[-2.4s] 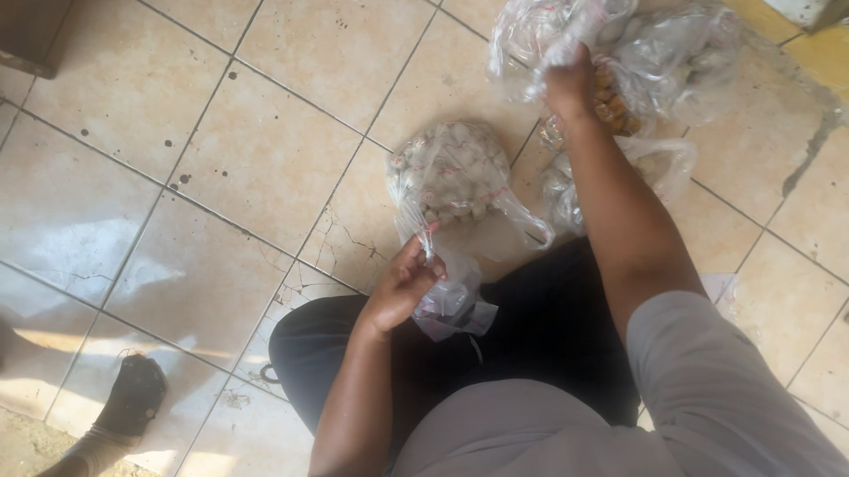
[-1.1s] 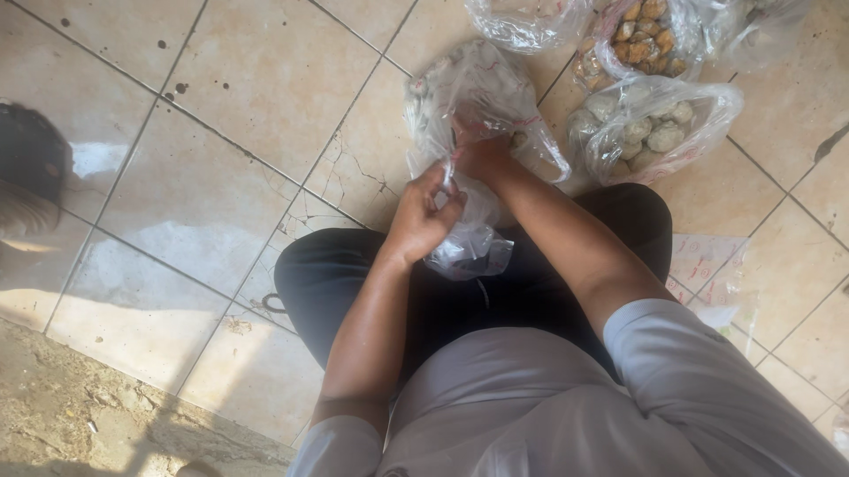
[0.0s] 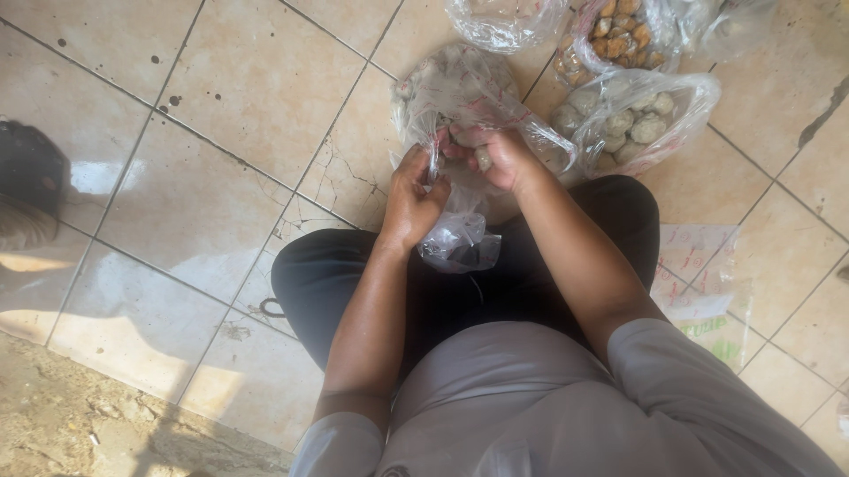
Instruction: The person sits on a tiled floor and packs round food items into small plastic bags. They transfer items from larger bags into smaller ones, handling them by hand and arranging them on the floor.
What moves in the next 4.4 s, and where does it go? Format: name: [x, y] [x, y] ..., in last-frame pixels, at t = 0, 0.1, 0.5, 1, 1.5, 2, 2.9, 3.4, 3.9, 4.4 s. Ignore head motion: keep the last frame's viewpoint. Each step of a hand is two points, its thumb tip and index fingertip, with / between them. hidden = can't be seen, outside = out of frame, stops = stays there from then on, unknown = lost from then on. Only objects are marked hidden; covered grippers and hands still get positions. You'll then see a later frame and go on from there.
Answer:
large plastic bag of small grey meatballs: [459, 106] [458, 106] [449, 98] [444, 96] [445, 106] [444, 92] [450, 100] [443, 95] [451, 102] [449, 99]
handful of grey meatballs: [483, 158] [492, 141] [536, 57] [494, 4] hidden hidden hidden hidden hidden hidden
left hand: [445, 183]/[445, 129] [442, 184]/[444, 132] [435, 170]/[436, 123] [428, 167]/[437, 120] [423, 184]/[435, 145] [432, 169]/[439, 131] [437, 181]/[449, 143] [433, 176]/[444, 136] [433, 175]/[441, 134] [429, 180]/[443, 144]
right hand: [471, 133]/[465, 114] [476, 137]/[474, 109] [542, 27]/[537, 33] [513, 96]/[515, 98] [441, 149]/[443, 141] [519, 67]/[509, 55] [458, 143]/[454, 148] [511, 138]/[503, 138] [550, 30]/[551, 22] [433, 159]/[432, 153]

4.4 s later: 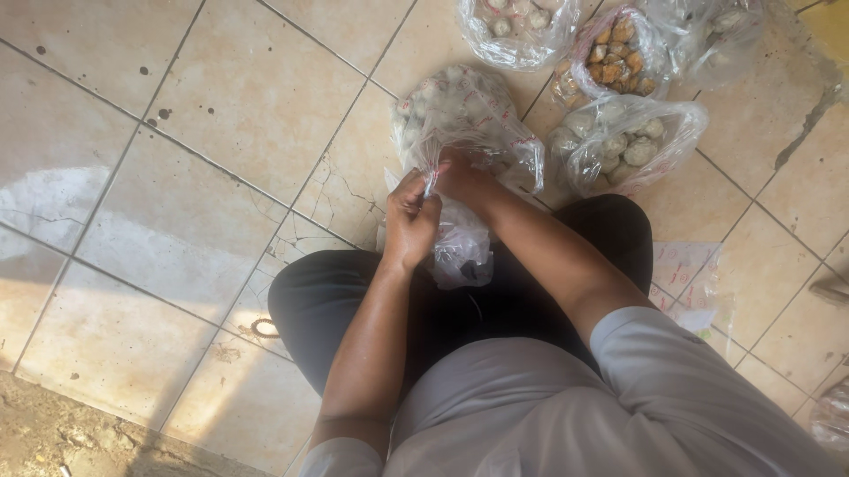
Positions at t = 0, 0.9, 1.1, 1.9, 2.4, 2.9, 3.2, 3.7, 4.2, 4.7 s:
large plastic bag of small grey meatballs: [456, 119] [458, 113] [457, 114] [452, 109] [456, 109] [453, 112] [453, 105] [458, 99] [456, 114] [459, 108]
left hand: [433, 200]/[449, 164] [437, 190]/[449, 151] [438, 192]/[454, 156] [433, 192]/[447, 151] [436, 190]/[450, 153] [441, 204]/[465, 169] [437, 195]/[457, 157] [439, 184]/[452, 146] [443, 197]/[462, 162] [438, 195]/[453, 157]
right hand: [429, 170]/[428, 163] [555, 25]/[558, 8] [488, 187]/[475, 183] [535, 128]/[519, 126] [534, 92]/[526, 92] [453, 201]/[449, 191] [455, 195]/[446, 179] outside [449, 178]/[449, 175] [463, 190]/[454, 181]

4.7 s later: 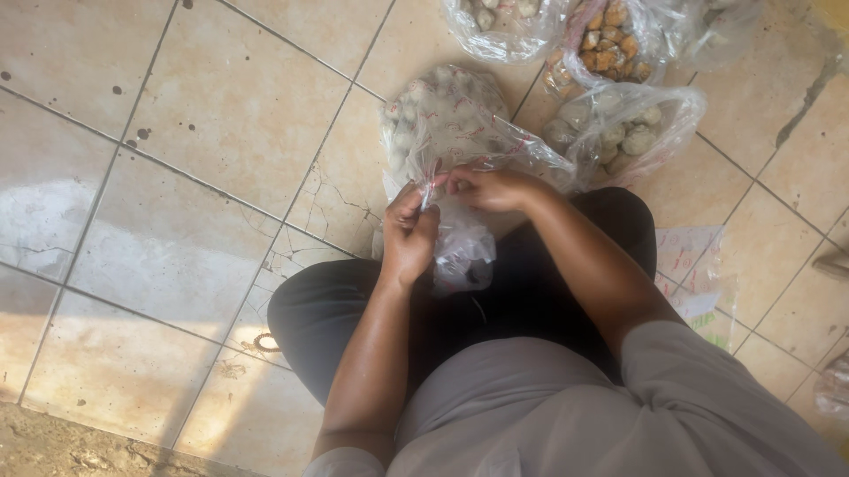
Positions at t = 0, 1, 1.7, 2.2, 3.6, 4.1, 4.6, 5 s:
large plastic bag of small grey meatballs: [448, 126] [450, 120] [451, 105] [449, 117] [448, 102] [446, 106] [447, 117] [470, 129]
left hand: [432, 214]/[445, 176] [434, 207]/[449, 170] [432, 200]/[446, 162] [431, 198]/[445, 159] [431, 193]/[444, 150] [442, 203]/[458, 169] [434, 183]/[439, 152] [426, 187]/[429, 170]
right hand: [458, 200]/[448, 190] [433, 168]/[436, 151] [506, 172]/[492, 165] [525, 88]/[520, 84] [463, 183]/[453, 175] [440, 186]/[430, 178] outside [488, 245]/[498, 224]

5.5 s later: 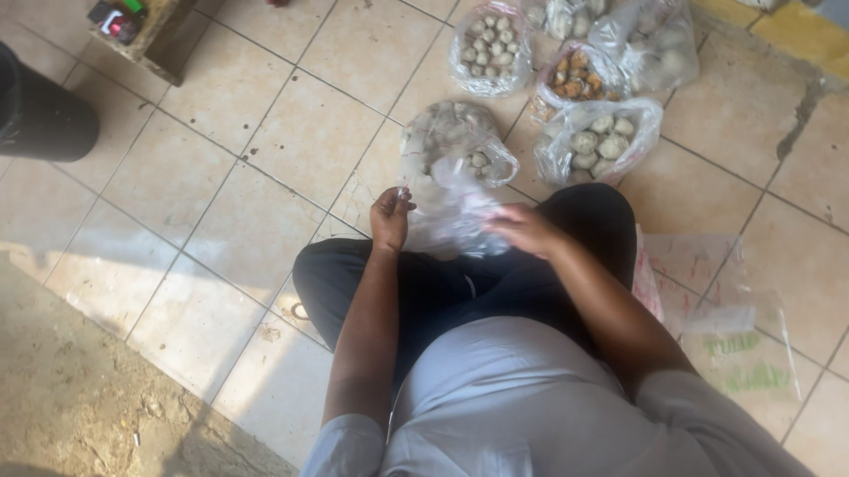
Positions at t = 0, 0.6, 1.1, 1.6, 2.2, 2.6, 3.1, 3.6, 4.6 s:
empty plastic bag with red print: [458, 215] [744, 191] [739, 259] [710, 250] stops
left hand: [406, 193]/[409, 193] [409, 197]/[411, 194] [410, 193]/[412, 195] [412, 195]/[416, 195] [415, 196]/[415, 190] [415, 193]/[417, 188] [414, 190]/[410, 172] [413, 196]/[408, 187] [403, 179]/[408, 171]
right hand: [490, 225]/[481, 218] [813, 242]/[812, 235] [686, 260]/[680, 266] [626, 172]/[639, 154] [465, 198]/[469, 184] [460, 209]/[469, 186] [464, 203]/[471, 200] [482, 177]/[481, 187] [488, 173]/[485, 189]

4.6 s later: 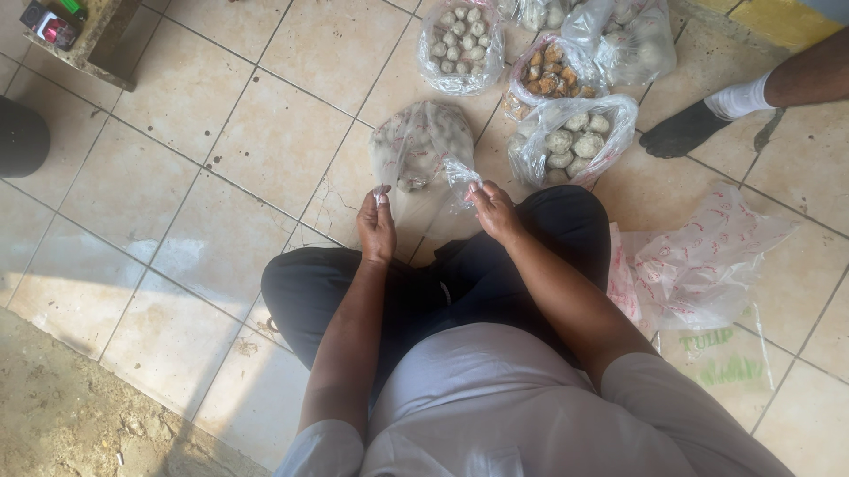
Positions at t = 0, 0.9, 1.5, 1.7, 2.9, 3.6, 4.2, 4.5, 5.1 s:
large plastic bag of small grey meatballs: [423, 148] [423, 148] [422, 149] [421, 148] [425, 182] [426, 177] [423, 176] [425, 186] [421, 188]
left hand: [383, 195]/[389, 187] [387, 195]/[394, 190] [384, 194]/[391, 188] [384, 195]/[391, 188] [367, 207]/[373, 199] [411, 208]/[406, 211] [386, 183]/[360, 170] [399, 203]/[379, 158] [404, 184]/[412, 196]
right hand: [472, 185]/[470, 201] [470, 184]/[469, 201] [469, 185]/[468, 202] [469, 185]/[469, 202] [503, 182]/[496, 184] [491, 181]/[486, 187] [481, 188]/[502, 155] [467, 205]/[473, 169] [460, 212]/[459, 201]

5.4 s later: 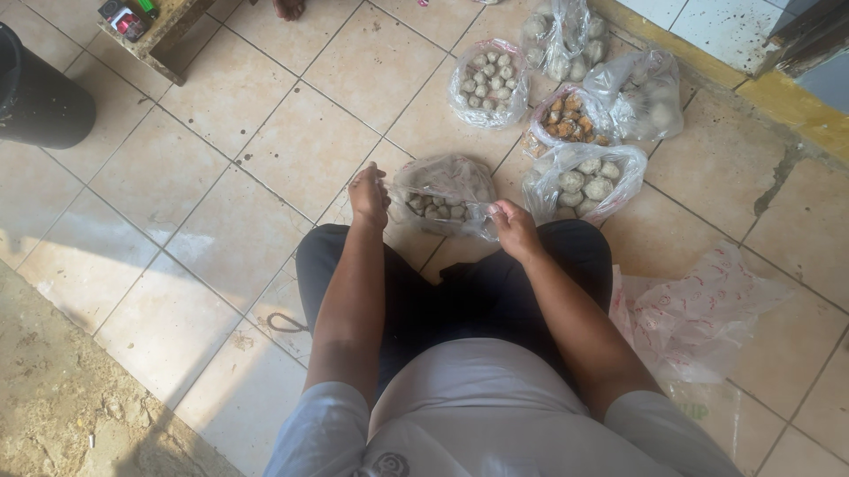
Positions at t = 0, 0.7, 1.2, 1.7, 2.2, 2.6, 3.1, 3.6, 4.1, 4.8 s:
large plastic bag of small grey meatballs: [443, 193] [453, 195] [461, 188] [458, 189] [461, 185] [450, 186] [450, 191] [452, 188] [456, 186] [464, 185]
left hand: [374, 165]/[381, 175] [408, 199]/[410, 210] [419, 204]/[422, 177] [419, 201]/[425, 178] [434, 214]/[441, 201] [451, 238]/[455, 222] [451, 247]/[448, 246] [449, 250]/[444, 250] [451, 248]/[448, 245] [455, 245]/[452, 240]
right hand: [490, 209]/[489, 211] [510, 204]/[500, 212] [528, 188]/[514, 190] [526, 192]/[514, 195] [492, 219]/[491, 213] [460, 241]/[457, 224] [465, 241]/[464, 232] [466, 237]/[464, 231] [467, 234]/[465, 229] [473, 235]/[471, 229]

